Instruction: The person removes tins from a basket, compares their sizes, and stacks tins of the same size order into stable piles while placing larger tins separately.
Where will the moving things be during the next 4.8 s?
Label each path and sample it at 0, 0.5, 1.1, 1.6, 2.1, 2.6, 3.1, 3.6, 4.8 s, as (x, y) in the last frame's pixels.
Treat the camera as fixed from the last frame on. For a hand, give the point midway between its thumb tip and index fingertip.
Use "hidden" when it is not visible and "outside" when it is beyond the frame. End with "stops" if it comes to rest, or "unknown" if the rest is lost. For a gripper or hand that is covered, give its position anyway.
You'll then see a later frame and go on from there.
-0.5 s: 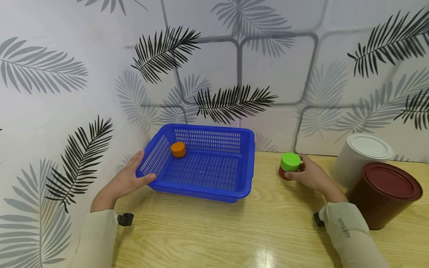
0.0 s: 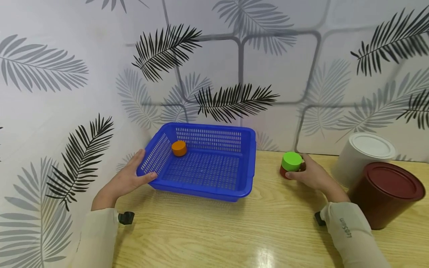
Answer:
small orange tin: (179, 148) (179, 148) (179, 148) (179, 148) (179, 148) (179, 148) (179, 148) (187, 156) (203, 128)
right hand: (286, 161) (286, 161) (288, 155) (270, 129) (217, 118) (199, 128) (185, 145) (186, 151) (202, 128)

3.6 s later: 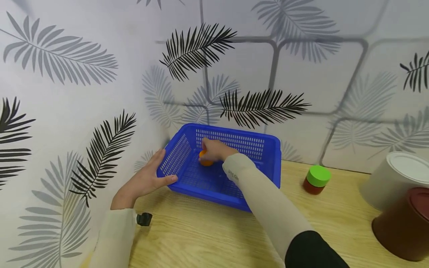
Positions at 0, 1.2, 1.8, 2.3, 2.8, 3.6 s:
small orange tin: (205, 159) (227, 133) (259, 147) (281, 166) (323, 166) (323, 168)
right hand: (204, 154) (225, 132) (254, 143) (274, 162) (314, 160) (315, 160)

